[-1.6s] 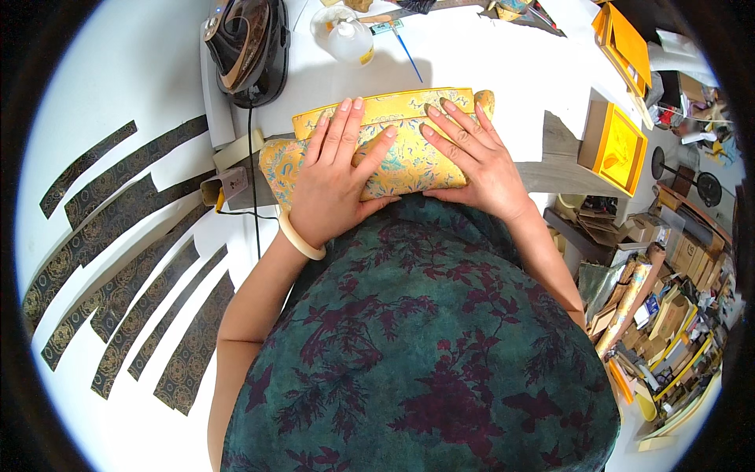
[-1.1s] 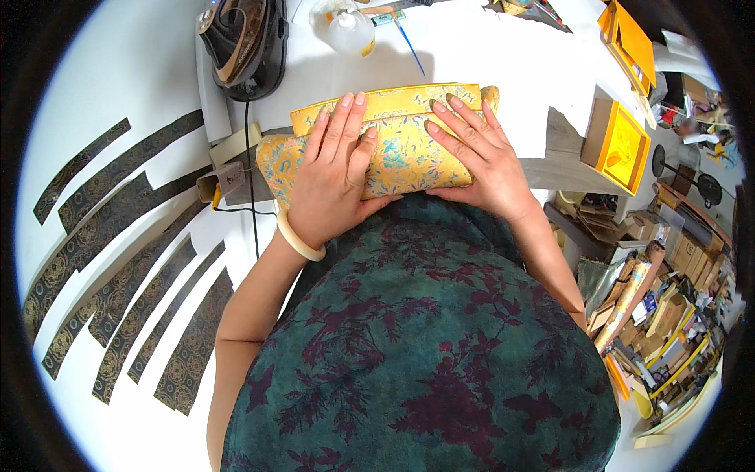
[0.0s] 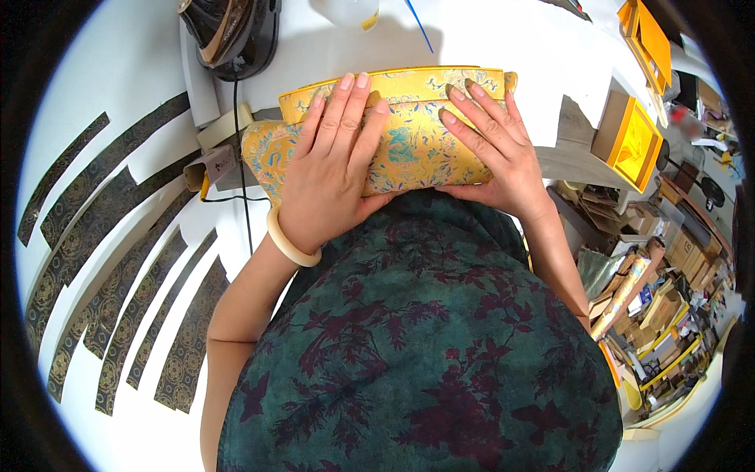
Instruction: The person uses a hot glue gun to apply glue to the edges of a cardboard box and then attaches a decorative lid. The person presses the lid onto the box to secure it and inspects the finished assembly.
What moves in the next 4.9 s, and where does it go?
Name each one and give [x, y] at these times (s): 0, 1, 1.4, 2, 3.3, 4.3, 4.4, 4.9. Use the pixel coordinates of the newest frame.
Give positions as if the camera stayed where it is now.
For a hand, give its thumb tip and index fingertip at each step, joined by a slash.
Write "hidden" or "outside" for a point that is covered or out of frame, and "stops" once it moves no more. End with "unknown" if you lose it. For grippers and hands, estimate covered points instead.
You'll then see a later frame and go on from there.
yellow brocade-covered box with loose fabric: [387, 130] [391, 126] [394, 121] [398, 122] [389, 129] [380, 140] [376, 142] [375, 144]
left hand: [396, 187]/[383, 98] [398, 183]/[389, 104] [392, 183]/[386, 102] [389, 181]/[379, 102] [394, 186]/[404, 105] [278, 128]/[274, 120] [263, 131]/[239, 122] [358, 180]/[342, 132]
right hand: [447, 180]/[438, 116] [489, 98]/[492, 65] [504, 87]/[498, 68] [472, 83]/[488, 49] [413, 103]/[433, 45] [413, 100]/[425, 59] stops

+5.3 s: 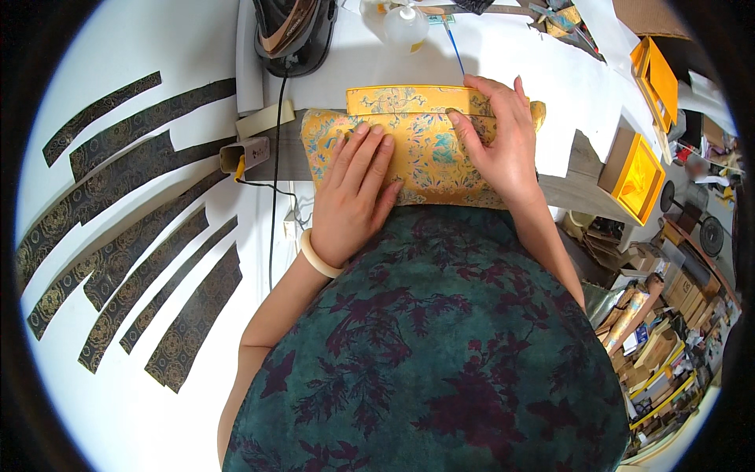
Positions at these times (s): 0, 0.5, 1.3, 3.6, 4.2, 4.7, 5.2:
left hand: [394, 183]/[389, 137] [408, 185]/[402, 137] [424, 178]/[419, 110] [428, 189]/[413, 111] [428, 189]/[414, 112] [430, 190]/[410, 120] [314, 139]/[282, 128]
right hand: [455, 114]/[469, 80] [454, 114]/[469, 81] [453, 113]/[466, 80] [488, 116]/[502, 92] stops

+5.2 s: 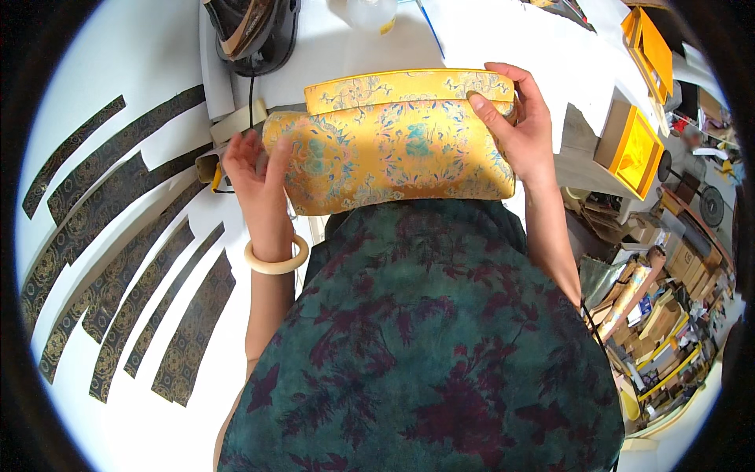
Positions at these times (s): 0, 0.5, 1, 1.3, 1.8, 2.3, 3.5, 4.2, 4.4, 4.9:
left hand: [279, 143]/[249, 134] [351, 195]/[341, 166] [347, 189]/[332, 162] [348, 191]/[333, 163] [369, 195]/[358, 171] [390, 193]/[385, 174] [390, 192]/[386, 174] [389, 193]/[385, 173] [389, 193]/[385, 173] [338, 248]/[347, 241]

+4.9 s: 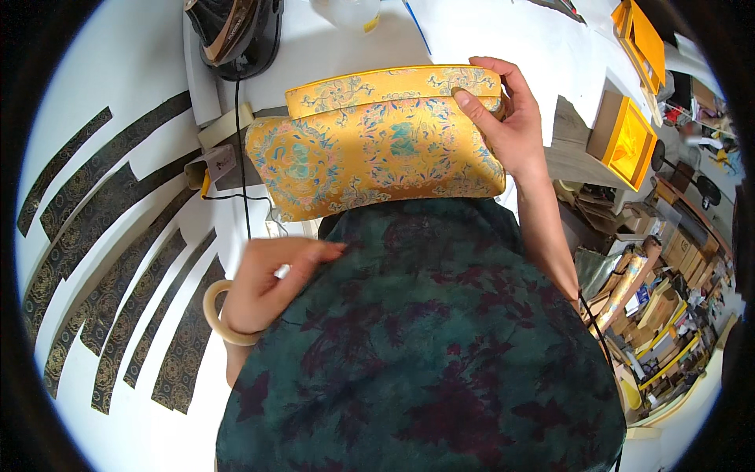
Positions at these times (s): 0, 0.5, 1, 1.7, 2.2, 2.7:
left hand: [325, 253]/[335, 244] [386, 155]/[392, 114] [352, 133]/[353, 116] [375, 146]/[376, 100] [347, 119]/[332, 88] [341, 111]/[301, 81]

